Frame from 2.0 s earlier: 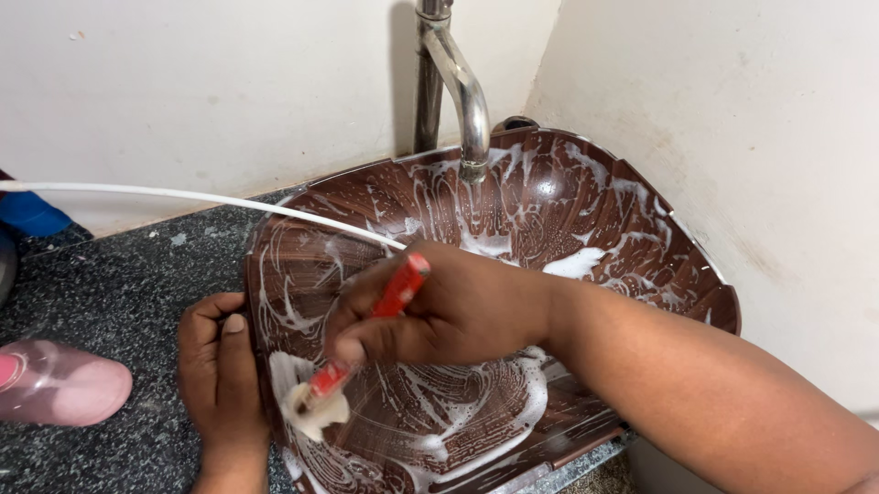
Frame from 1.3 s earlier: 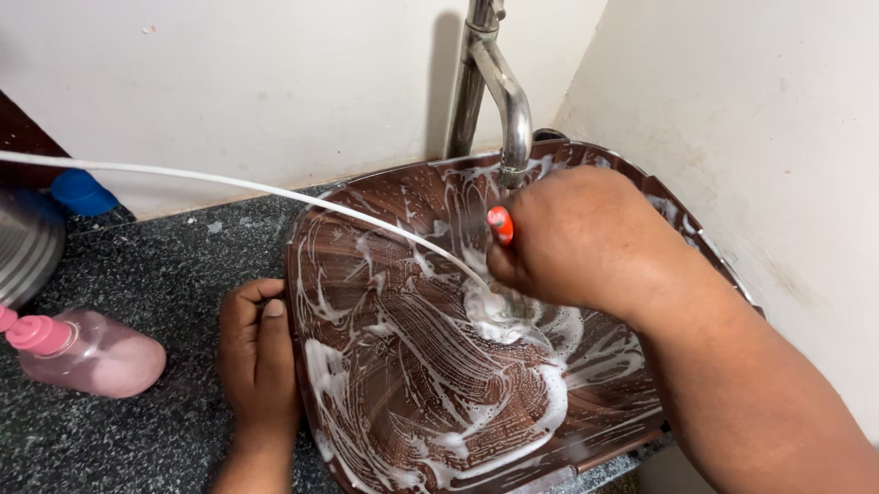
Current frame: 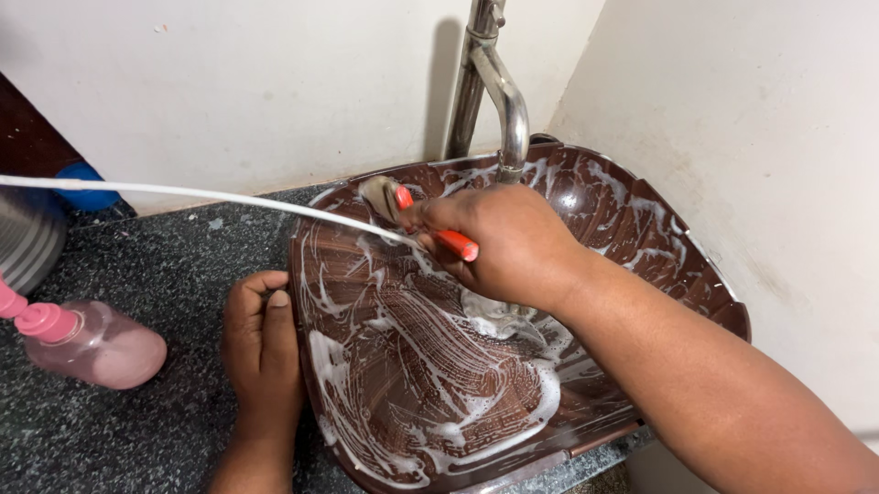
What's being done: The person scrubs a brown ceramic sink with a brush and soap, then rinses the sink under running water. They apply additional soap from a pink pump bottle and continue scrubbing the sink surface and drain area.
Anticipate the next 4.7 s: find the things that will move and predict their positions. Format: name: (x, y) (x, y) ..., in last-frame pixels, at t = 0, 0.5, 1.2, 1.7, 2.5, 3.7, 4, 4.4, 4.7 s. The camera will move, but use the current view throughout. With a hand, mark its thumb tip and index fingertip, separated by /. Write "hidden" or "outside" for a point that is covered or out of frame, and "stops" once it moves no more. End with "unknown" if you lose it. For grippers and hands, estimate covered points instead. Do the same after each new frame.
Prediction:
red-handled paintbrush: (419, 217) (396, 236) (403, 221) (452, 219) (508, 157) (561, 153) (570, 159) (577, 138) (590, 134)
right hand: (429, 251)/(414, 237) (398, 264)/(380, 241) (407, 248)/(396, 226) (461, 240)/(453, 238) (524, 154)/(518, 157) (573, 125)/(571, 139) (583, 126)/(585, 142) (593, 109)/(598, 127) (605, 103)/(618, 121)

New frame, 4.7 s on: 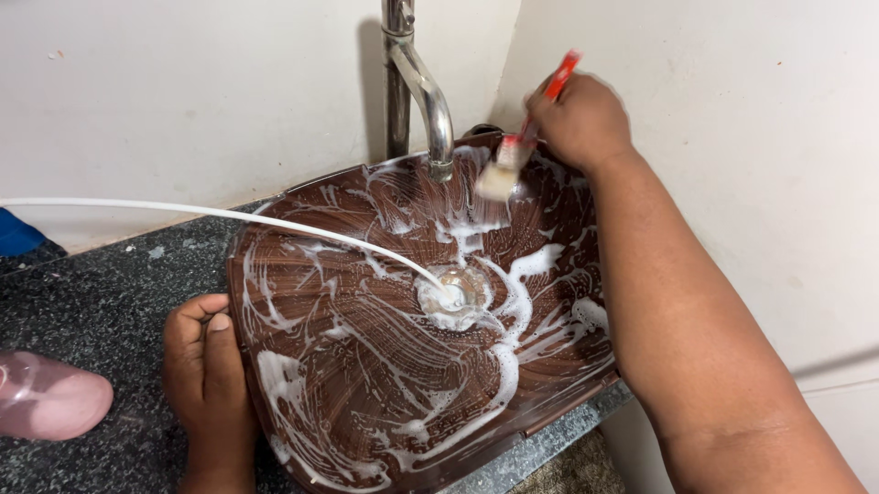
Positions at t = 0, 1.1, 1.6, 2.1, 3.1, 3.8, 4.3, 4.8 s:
red-handled paintbrush: (525, 130) (523, 124) (562, 106) (544, 169) (515, 196) (515, 154) (484, 153) (490, 184)
right hand: (534, 100)/(549, 115) (536, 84)/(537, 105) (570, 80)/(578, 107) (538, 126)/(562, 140) (491, 157)/(515, 178) (505, 128)/(532, 136) (476, 131)/(492, 158) (476, 149)/(496, 173)

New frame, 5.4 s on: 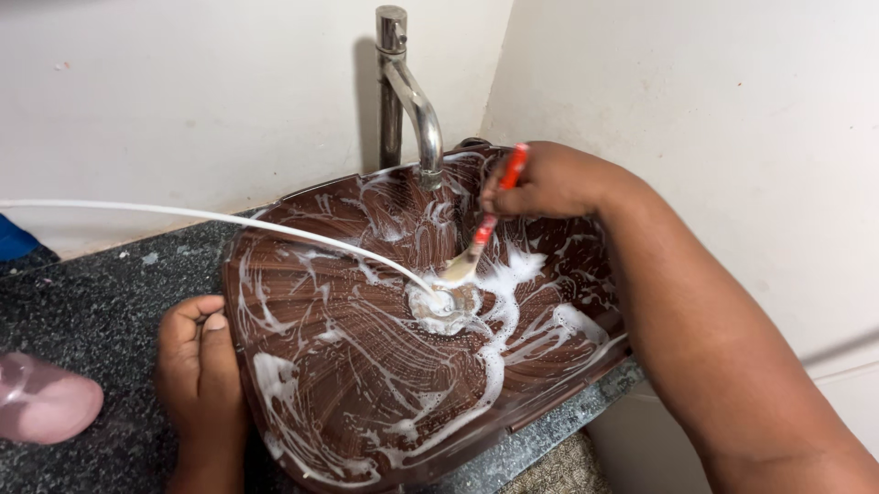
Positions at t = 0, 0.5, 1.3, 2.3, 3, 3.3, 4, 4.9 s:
red-handled paintbrush: (489, 221) (572, 201) (545, 301) (572, 298) (643, 284) (617, 311) (644, 342) (326, 369)
right hand: (491, 204)/(492, 205) (583, 197)/(586, 188) (564, 310)/(559, 303) (584, 310)/(586, 292) (651, 282)/(666, 275) (625, 310)/(629, 307) (653, 349)/(666, 334) (309, 380)/(309, 384)

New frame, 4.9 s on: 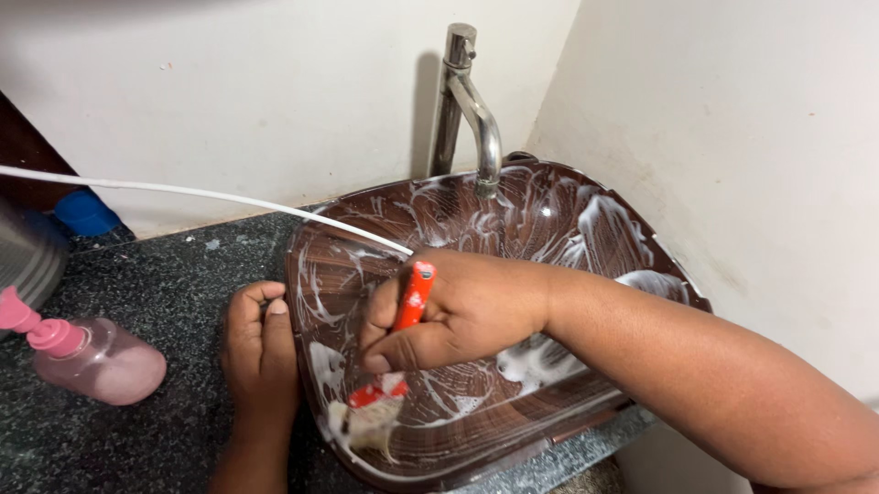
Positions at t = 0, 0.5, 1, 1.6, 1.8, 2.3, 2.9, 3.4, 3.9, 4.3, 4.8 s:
red-handled paintbrush: (393, 360) (406, 338) (426, 352) (411, 336) (398, 311) (440, 334) (436, 295) (397, 284) (389, 282) (408, 297) (396, 297)
right hand: (380, 368)/(374, 372) (390, 329)/(385, 347) (411, 359)/(399, 372) (414, 343)/(392, 347) (405, 330)/(381, 328) (412, 334)/(416, 344) (420, 300)/(430, 307) (395, 313)/(388, 298) (394, 316)/(378, 305) (408, 318)/(408, 318) (403, 327)/(384, 316)

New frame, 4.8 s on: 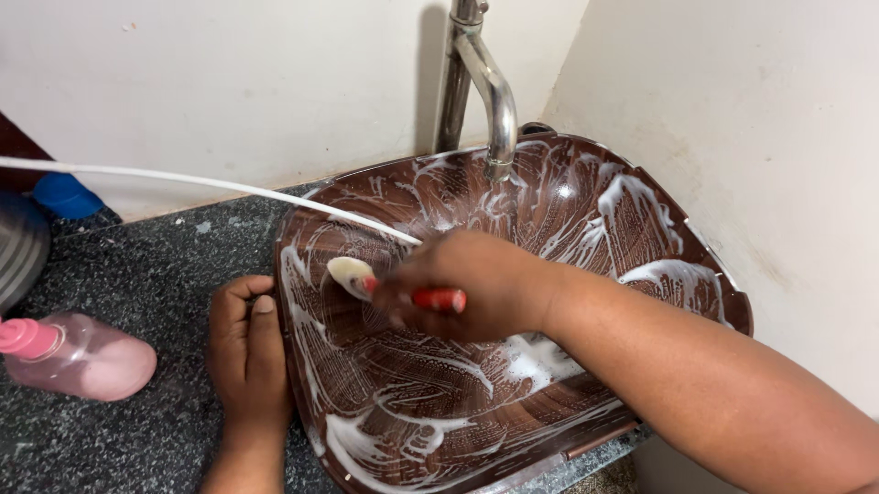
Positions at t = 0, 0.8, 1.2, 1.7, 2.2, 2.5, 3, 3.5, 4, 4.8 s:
red-handled paintbrush: (394, 291) (394, 273) (519, 288) (488, 307) (430, 329) (510, 327) (503, 326) (480, 282) (526, 307) (460, 263)
right hand: (402, 325)/(381, 312) (388, 313)/(380, 297) (477, 283)/(511, 282) (449, 307)/(475, 314) (405, 339)/(412, 346) (473, 317)/(514, 321) (460, 323)/(497, 323) (456, 281)/(496, 293) (487, 304)/(518, 305) (438, 284)/(485, 297)

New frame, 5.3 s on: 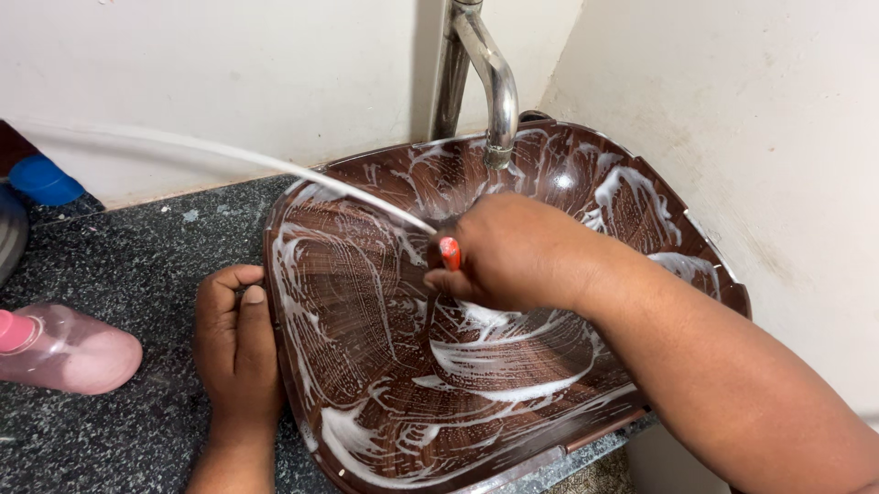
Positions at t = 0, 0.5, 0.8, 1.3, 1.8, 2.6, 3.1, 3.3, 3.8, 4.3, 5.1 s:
red-handled paintbrush: (452, 263) (485, 265) (488, 267) (477, 246) (517, 230) (499, 244) (484, 266) (494, 247) (486, 270) (512, 236) (503, 230)
right hand: (431, 278)/(482, 289) (452, 276)/(498, 291) (458, 282)/(494, 291) (447, 267)/(497, 279) (495, 225)/(510, 240) (465, 248)/(482, 261) (453, 280)/(478, 287) (465, 254)/(476, 264) (460, 281)/(493, 295) (491, 240)/(523, 255) (479, 224)/(512, 243)

